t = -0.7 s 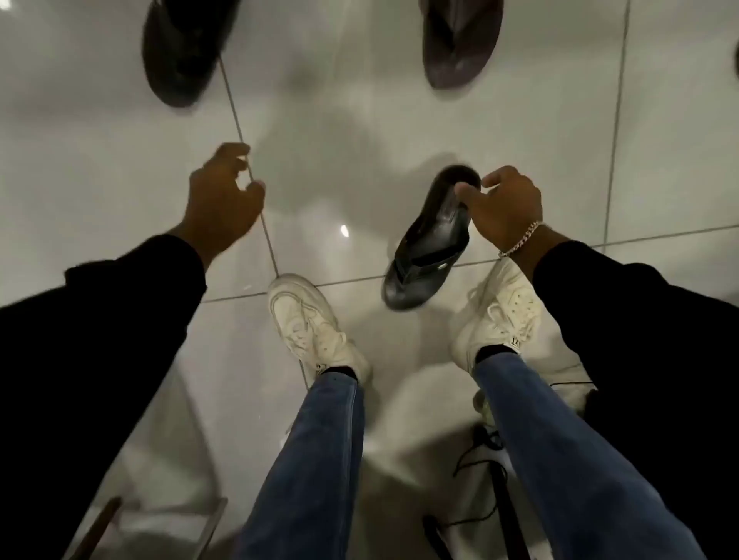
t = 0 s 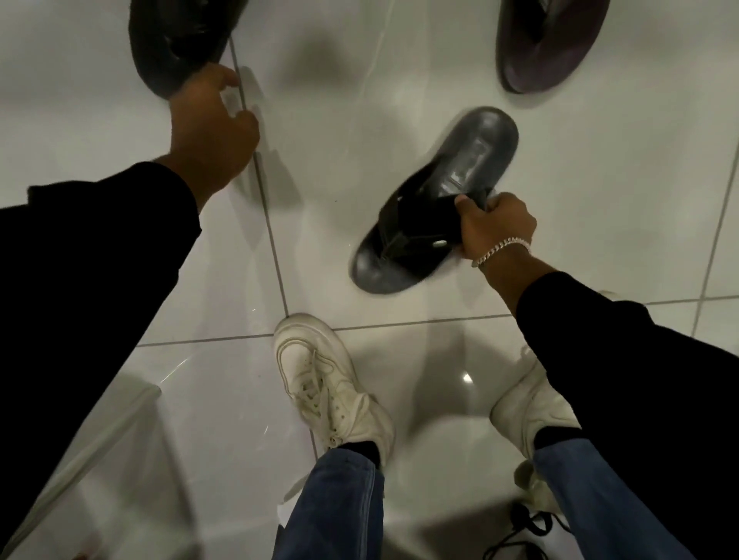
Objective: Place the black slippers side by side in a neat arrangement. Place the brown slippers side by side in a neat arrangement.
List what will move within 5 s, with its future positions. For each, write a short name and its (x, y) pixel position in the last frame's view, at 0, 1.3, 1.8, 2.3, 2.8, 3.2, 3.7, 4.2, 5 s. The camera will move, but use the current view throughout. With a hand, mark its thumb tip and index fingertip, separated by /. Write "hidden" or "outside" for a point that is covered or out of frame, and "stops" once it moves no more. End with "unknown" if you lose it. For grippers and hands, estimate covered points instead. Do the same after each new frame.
black slipper: (434, 202) (310, 23) (238, 15) outside (186, 9) (193, 13) stops
black slipper: (187, 17) outside (136, 18) (92, 24) (98, 25) (92, 14) (92, 14) hidden hidden
brown slipper: (552, 21) (552, 21) (552, 21) (552, 21) (552, 21) (552, 21) (552, 21) outside outside
left hand: (247, 105)/(233, 70) outside (112, 27)/(112, 42) (77, 31)/(71, 55) (68, 24)/(80, 66) (151, 106)/(137, 104) outside outside (683, 16)/outside
right hand: (461, 191)/(471, 210) (317, 35)/(331, 11) (267, 42)/(234, 2) (218, 28)/outside (211, 54)/(180, 17) (345, 116)/(337, 98) outside outside outside

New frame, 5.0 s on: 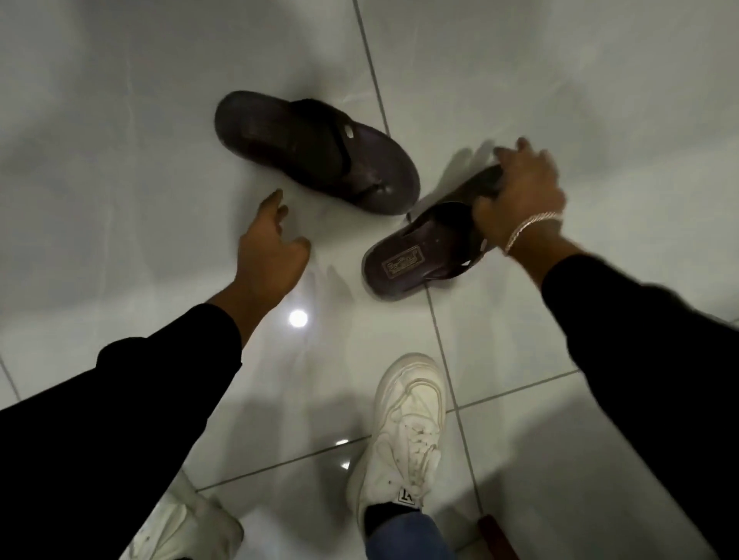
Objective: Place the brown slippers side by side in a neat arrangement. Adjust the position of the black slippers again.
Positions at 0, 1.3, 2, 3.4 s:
brown slipper: (318, 152) (239, 204) (266, 165) (115, 204)
brown slipper: (448, 234) (276, 175) (320, 149) hidden
left hand: (304, 239)/(279, 192) (243, 229)/(230, 214) (264, 179)/(260, 167) outside
right hand: (477, 200)/(493, 156) (338, 197)/(354, 184) (355, 175)/(390, 164) outside

